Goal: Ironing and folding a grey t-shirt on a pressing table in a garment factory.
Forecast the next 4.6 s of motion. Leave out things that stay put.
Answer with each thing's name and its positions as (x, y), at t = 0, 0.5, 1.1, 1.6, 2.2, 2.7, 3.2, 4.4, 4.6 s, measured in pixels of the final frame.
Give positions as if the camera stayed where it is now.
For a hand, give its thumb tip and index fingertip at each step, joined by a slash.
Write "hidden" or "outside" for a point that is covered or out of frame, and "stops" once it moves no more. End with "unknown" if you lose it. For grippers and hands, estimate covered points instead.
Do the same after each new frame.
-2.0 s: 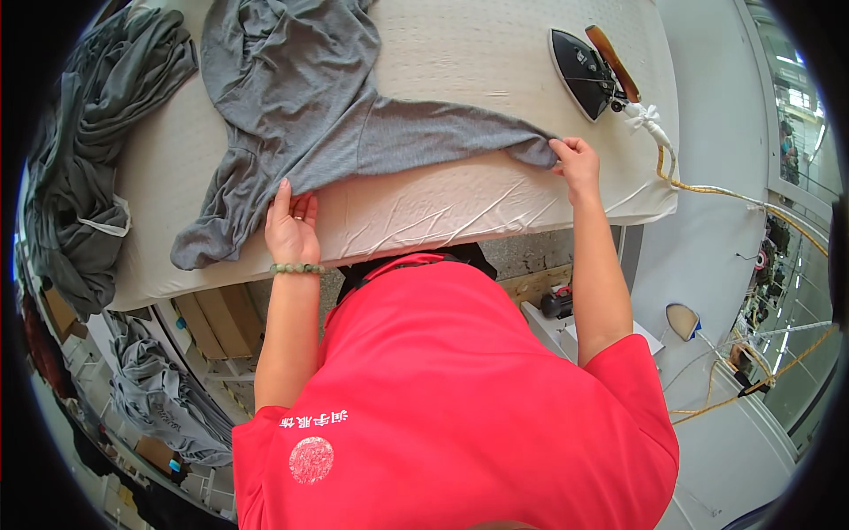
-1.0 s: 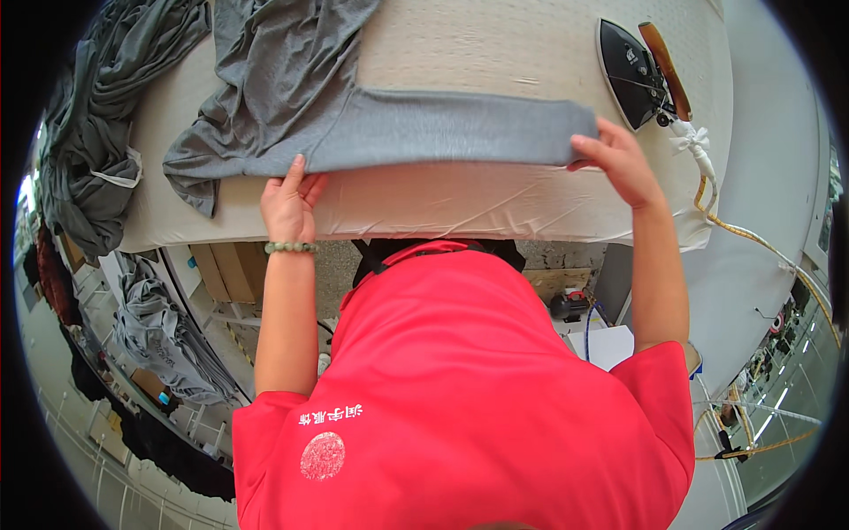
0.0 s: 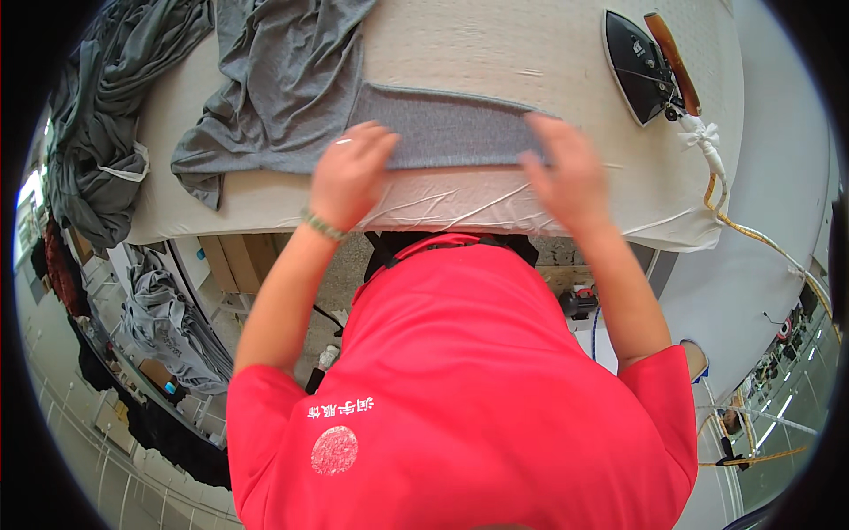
black steam iron with wooden handle: (643, 66) (643, 66) (643, 66) (643, 66) (627, 132) (598, 152) (550, 120) (390, 101) (382, 98)
left hand: (380, 156)/(387, 139) (419, 128)/(427, 100) (549, 149)/(558, 123) (565, 158)/(568, 121) (566, 158)/(580, 114) (556, 156)/(576, 104) (432, 121)/(419, 92) (316, 112)/(312, 101) (270, 182)/(265, 175)
right hand: (522, 162)/(528, 123) (547, 142)/(557, 118) (561, 147)/(559, 124) (648, 88)/(660, 69) (642, 128)/(645, 107) (611, 158)/(605, 127) (552, 116)/(559, 100) (419, 110)/(393, 87) (402, 107)/(387, 85)

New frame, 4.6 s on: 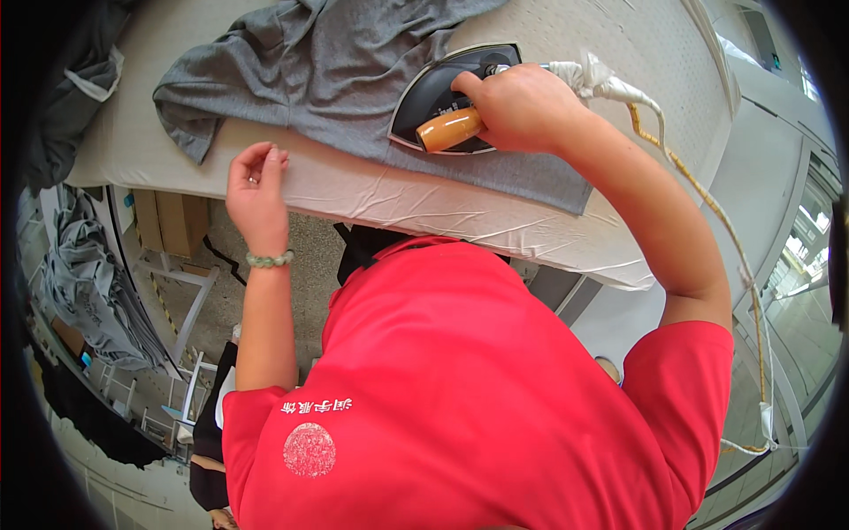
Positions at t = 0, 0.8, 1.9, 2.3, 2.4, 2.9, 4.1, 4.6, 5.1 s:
grey long-sleeved hooded shirt: (338, 66) (359, 22) (202, 164) (244, 214) (200, 269) (351, 101) (398, 95) (408, 93) (419, 102)
black steam iron with wooden handle: (454, 103) (632, 187) (655, 189) stops
left hand: (283, 150)/(276, 139) (254, 34)/(275, 30) unknown
right hand: (479, 125)/(469, 95) (642, 180)/(653, 172) (434, 222)/(429, 198) (572, 194)/(569, 188) (575, 229)/(569, 225) (579, 212)/(576, 207) (586, 171)/(581, 167) (614, 203)/(609, 189) (589, 190)/(593, 175)

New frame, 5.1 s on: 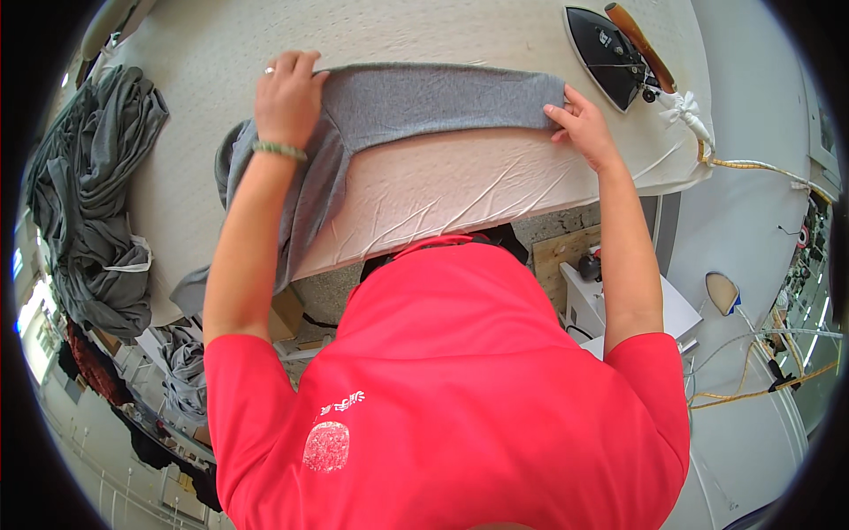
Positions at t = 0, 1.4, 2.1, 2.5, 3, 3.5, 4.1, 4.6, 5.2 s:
grey long-sleeved hooded shirt: (322, 152) (287, 156) (302, 162) stops
left hand: (327, 75)/(322, 69) (378, 168)/(380, 149) (463, 155)/(466, 131) (484, 159)/(488, 132) (495, 156)/(500, 124) (467, 155)/(464, 128) (463, 137)/(460, 113) (489, 151)/(488, 127) (534, 153)/(540, 126)
right hand: (546, 107)/(549, 89) (464, 144)/(469, 130) (550, 93)/(554, 92) (539, 97)/(531, 90) (539, 102)/(537, 74) (541, 94)/(529, 80) (543, 93)/(535, 73) (547, 101)/(545, 71) (531, 65)/(519, 48)

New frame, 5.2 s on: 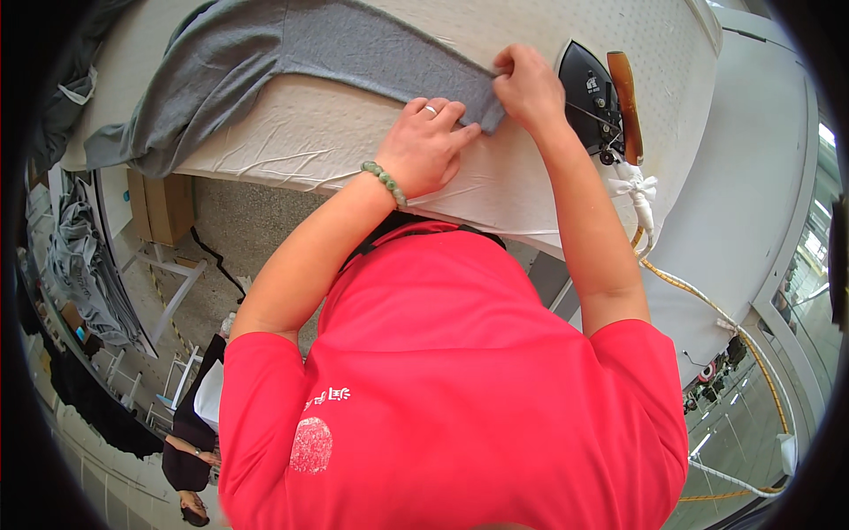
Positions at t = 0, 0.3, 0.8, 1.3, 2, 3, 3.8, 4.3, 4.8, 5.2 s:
grey long-sleeved hooded shirt: (239, 64) (230, 65) (230, 65) (230, 65) (230, 65) (230, 65) (236, 61) (271, 11) (322, 95) (312, 96)
black steam iron with wooden handle: (594, 101) (594, 101) (567, 98) (504, 99) (393, 104) (283, 32) (579, 109) stops
left hand: (455, 152)/(475, 129) (458, 154)/(478, 128) (464, 159)/(484, 132) (462, 151)/(474, 128) (280, 81)/(289, 67) outside (154, 59)/(153, 54) unknown
right hand: (505, 76)/(504, 55) (539, 93)/(536, 72) (580, 92)/(586, 91) (522, 96)/(533, 80) (410, 111)/(443, 95) (303, 57)/(331, 46) (528, 46)/(554, 26) (615, 159)/(619, 146) (446, 133)/(459, 120) (485, 108)/(496, 104)

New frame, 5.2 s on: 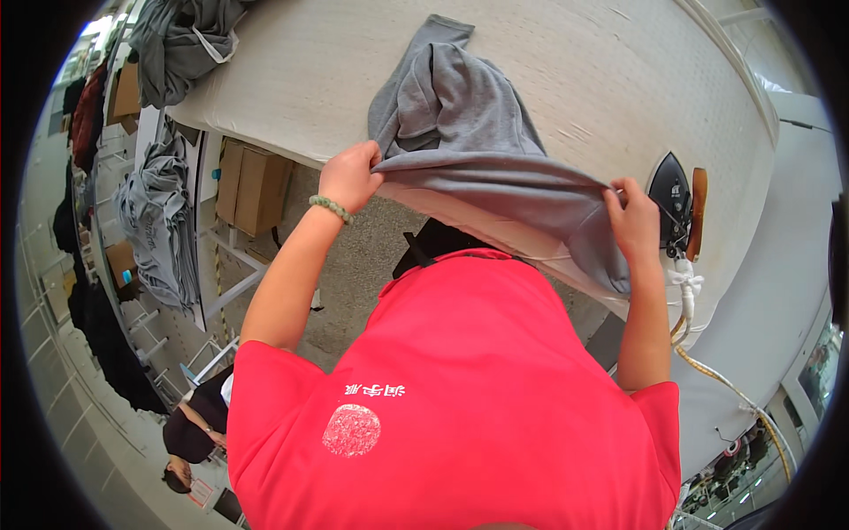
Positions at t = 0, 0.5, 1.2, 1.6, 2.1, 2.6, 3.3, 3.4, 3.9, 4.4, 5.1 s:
grey long-sleeved hooded shirt: (471, 146) (474, 203) (519, 121) (463, 147) (421, 106) hidden (678, 119) (737, 150) (542, 60) (528, 81) (514, 84)
left hand: (379, 175)/(371, 166) (414, 306)/(406, 301) (328, 224)/(317, 209) (324, 158)/(324, 149) (304, 69)/(303, 67) unknown
right hand: (609, 193)/(616, 192) (570, 171)/(567, 166) (643, 116)/(635, 100) (535, 199)/(539, 193) (551, 111)/(550, 102) (815, 210)/(821, 192) (775, 339)/(769, 324) (784, 347)/(776, 335) (400, 124)/(414, 120) (384, 148)/(387, 141) (592, 189)/(606, 188)

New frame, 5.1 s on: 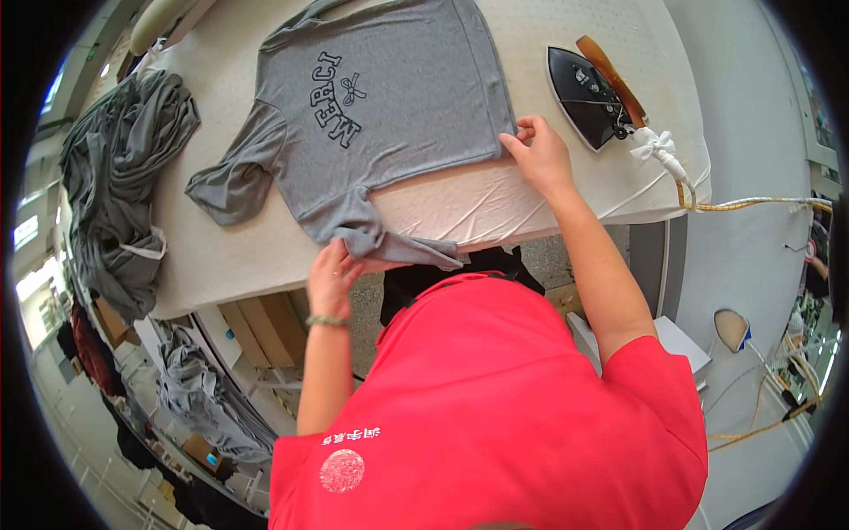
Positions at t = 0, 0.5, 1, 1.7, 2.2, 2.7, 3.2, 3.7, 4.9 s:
grey long-sleeved hooded shirt: (378, 106) (368, 102) (393, 103) (400, 71) (402, 60) (403, 60) (403, 64) (407, 93) (401, 107)
left hand: (320, 245)/(329, 242) (318, 290)/(313, 291) (359, 31)/(358, 22) (422, 6)/(430, 5) outside outside outside (461, 4)/outside (469, 34)/(465, 6)
right hand: (508, 137)/(521, 125) (502, 144)/(512, 136) (510, 160)/(519, 152) (492, 171)/(502, 163) (502, 180)/(507, 171) (492, 186)/(497, 173) (514, 169)/(525, 168) (496, 104)/(511, 98) (475, 9)/(474, 18)

